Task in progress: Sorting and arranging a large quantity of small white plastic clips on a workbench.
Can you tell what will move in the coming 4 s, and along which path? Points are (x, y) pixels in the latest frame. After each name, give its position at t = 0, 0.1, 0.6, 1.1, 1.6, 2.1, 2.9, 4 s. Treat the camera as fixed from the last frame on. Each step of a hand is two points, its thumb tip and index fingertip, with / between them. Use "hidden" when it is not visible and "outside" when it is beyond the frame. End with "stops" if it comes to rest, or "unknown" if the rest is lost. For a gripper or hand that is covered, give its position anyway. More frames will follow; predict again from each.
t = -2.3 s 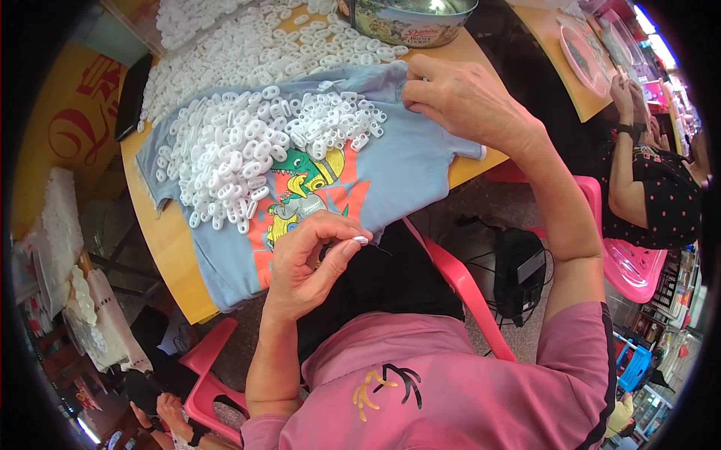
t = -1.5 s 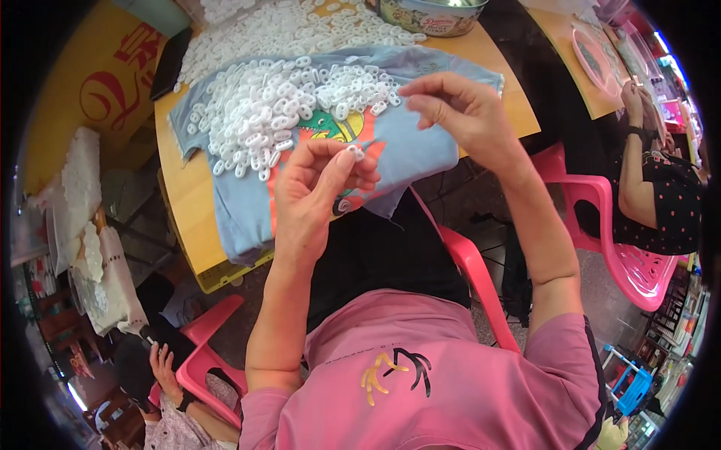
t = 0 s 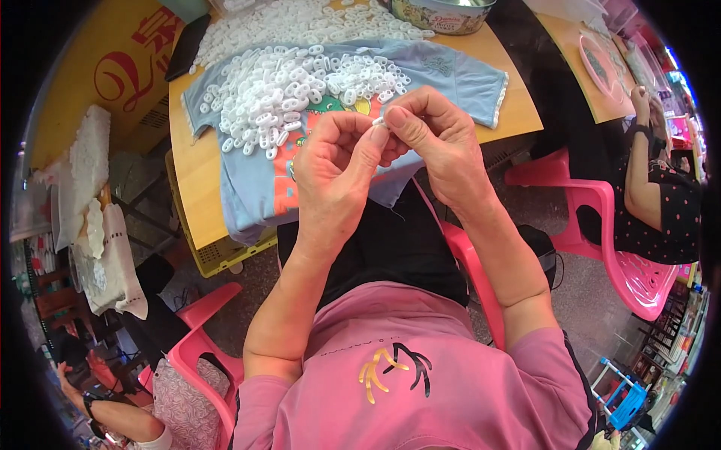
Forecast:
small white plastic clip insert: (377, 121) (373, 121) (358, 129) (359, 155) (314, 143) (312, 139) (342, 126) (337, 125)
left hand: (380, 128)/(378, 127) (376, 128)/(374, 128) (348, 131)/(351, 134) (356, 160)/(357, 157) (312, 148)/(315, 148) (310, 144)/(314, 144) (340, 131)/(344, 135) (334, 127)/(337, 123)
right hand: (396, 112)/(389, 121) (390, 112)/(384, 122) (375, 122)/(373, 116) (368, 154)/(367, 148) (356, 111)/(349, 108) (362, 97)/(343, 92) (369, 99)/(352, 100) (372, 122)/(363, 112)

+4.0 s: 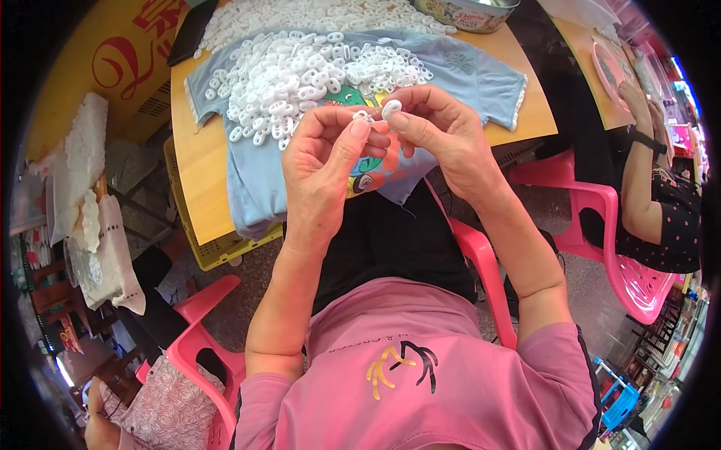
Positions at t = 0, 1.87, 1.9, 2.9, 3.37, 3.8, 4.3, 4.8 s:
white oval plastic clip shell: (391, 109) (380, 112) (380, 113) (355, 157) (290, 182) (149, 192) hidden hidden
left hand: (361, 119)/(362, 116) (372, 123)/(369, 125) (372, 123)/(369, 125) (348, 165)/(383, 137) (287, 203)/(331, 177) (156, 187)/(145, 175) (225, 171)/(207, 142) (380, 125)/(384, 105)
right hand: (399, 117)/(388, 106) (394, 119)/(379, 97) (394, 120)/(379, 97) (371, 155)/(364, 95) (313, 192)/(315, 101) (393, 98)/(386, 86) (419, 96)/(415, 85) (423, 99)/(421, 87)

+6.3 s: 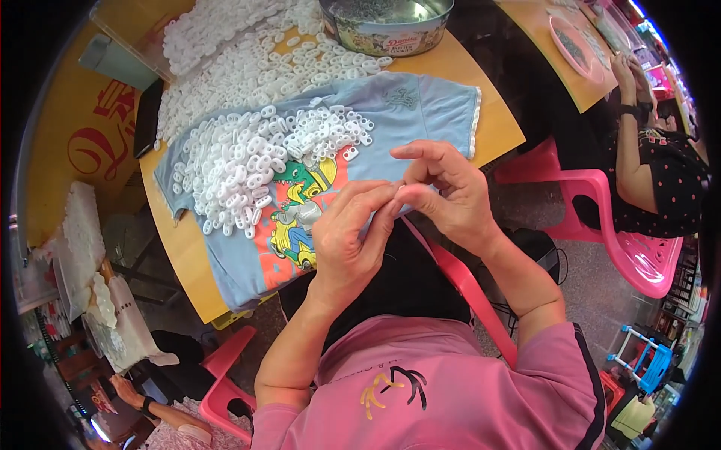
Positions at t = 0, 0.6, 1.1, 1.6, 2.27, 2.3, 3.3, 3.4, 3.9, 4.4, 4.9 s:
small white plastic clip insert: hidden (368, 183) (385, 186) (383, 188) (383, 186) (383, 186) (381, 185) (383, 184) (413, 211) (357, 164) (337, 181)
left hand: (393, 205)/(396, 187) (368, 193)/(364, 185) (378, 195)/(376, 181) (375, 195)/(376, 187) (375, 194)/(376, 186) (376, 194)/(377, 186) (376, 191)/(376, 184) (379, 190)/(378, 184) (403, 216)/(406, 209) (347, 166)/(352, 163) (321, 185)/(329, 181)
right hand: (402, 187)/(398, 154) (397, 153)/(407, 151) (396, 185)/(398, 188) (431, 110)/(419, 97) (435, 85)/(435, 72) (434, 81)/(435, 69) (429, 80)/(433, 69) (429, 80)/(434, 69) (433, 84)/(437, 68) (410, 186)/(412, 176) (409, 201)/(409, 193)

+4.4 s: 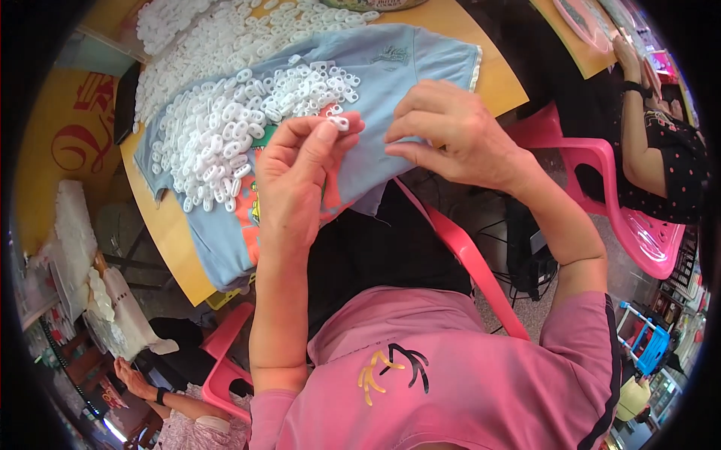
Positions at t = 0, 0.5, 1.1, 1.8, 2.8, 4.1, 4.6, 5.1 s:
small white plastic clip insert: (339, 123) (318, 142) (339, 162) (343, 179) (332, 166) (356, 188) (336, 174) (361, 192)
left hand: (328, 125)/(335, 122) (300, 147)/(309, 143) (337, 171)/(335, 165) (339, 189)/(336, 183) (335, 176)/(329, 174) (362, 194)/(362, 193) (336, 181)/(341, 182) (360, 202)/(355, 202)
right hand: (401, 145)/(403, 134) (401, 162)/(400, 153) (367, 127)/(353, 121) (346, 154)/(345, 158) (343, 156)/(339, 156) (364, 189)/(375, 178) (373, 177)/(379, 160) (370, 199)/(382, 191)

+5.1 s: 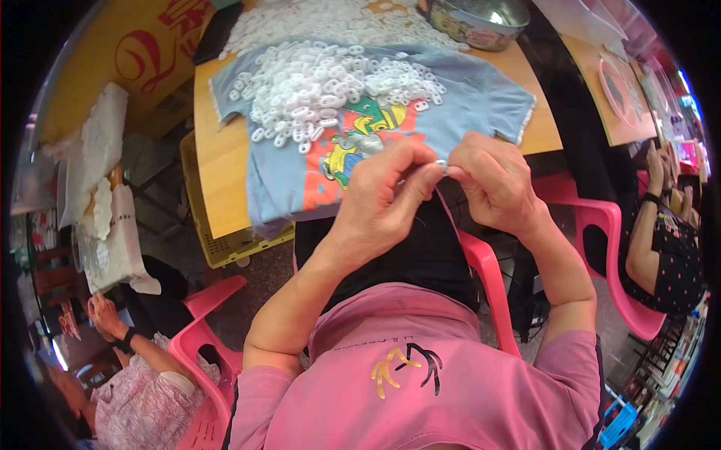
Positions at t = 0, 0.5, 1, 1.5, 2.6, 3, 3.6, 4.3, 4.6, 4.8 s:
small white plastic clip insert: (440, 163) (399, 174) (283, 170) (344, 143) (394, 137) (394, 137) (392, 129) (392, 138) stops
white oval plastic clip shell: hidden hidden hidden (376, 113) (408, 122) (410, 118) (411, 114) (417, 119) (406, 133) (404, 137)
left hand: (437, 171)/(431, 172) (395, 184)/(393, 184) (278, 174)/(288, 175) (340, 149)/(346, 146) (386, 141)/(391, 141) (388, 139)/(393, 143) (391, 138)/(393, 138) (384, 139)/(392, 145) (387, 144)/(392, 147) (394, 145)/(395, 144)
right hand: (447, 170)/(458, 167) (410, 175)/(414, 175) (332, 121)/(333, 111) (387, 104)/(370, 98) (423, 118)/(399, 104) (425, 118)/(404, 103) (423, 118)/(410, 100) (431, 114)/(408, 104) (414, 128)/(399, 123) (413, 129)/(399, 125)

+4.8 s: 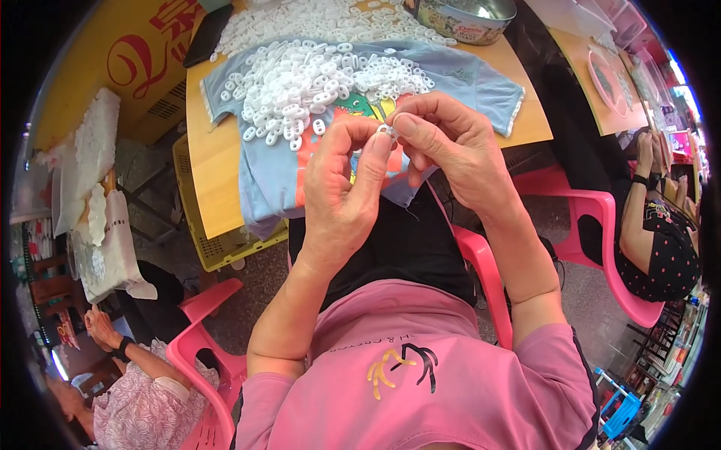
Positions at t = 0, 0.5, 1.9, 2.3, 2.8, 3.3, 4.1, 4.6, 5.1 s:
white oval plastic clip shell: (395, 128) (386, 128) (381, 122) (374, 134) (332, 178) (245, 202) hidden hidden hidden
small white plastic clip insert: (409, 100) (409, 100) (409, 100) (409, 100) (409, 100) (409, 100) (407, 101) (414, 112) (421, 126)
left hand: (385, 136)/(387, 135) (379, 137)/(383, 137) (377, 138)/(376, 139) (367, 147)/(365, 142) (329, 195)/(375, 164) (253, 208)/(259, 175) (184, 206)/(172, 191) (376, 141)/(384, 123) (412, 128)/(414, 124)
right hand: (404, 119)/(390, 117) (397, 125)/(385, 121) (394, 131)/(384, 112) (388, 135)/(380, 114) (354, 178)/(354, 113) (341, 183)/(328, 144) (420, 101)/(422, 93) (418, 103)/(419, 95) (432, 127)/(429, 117)

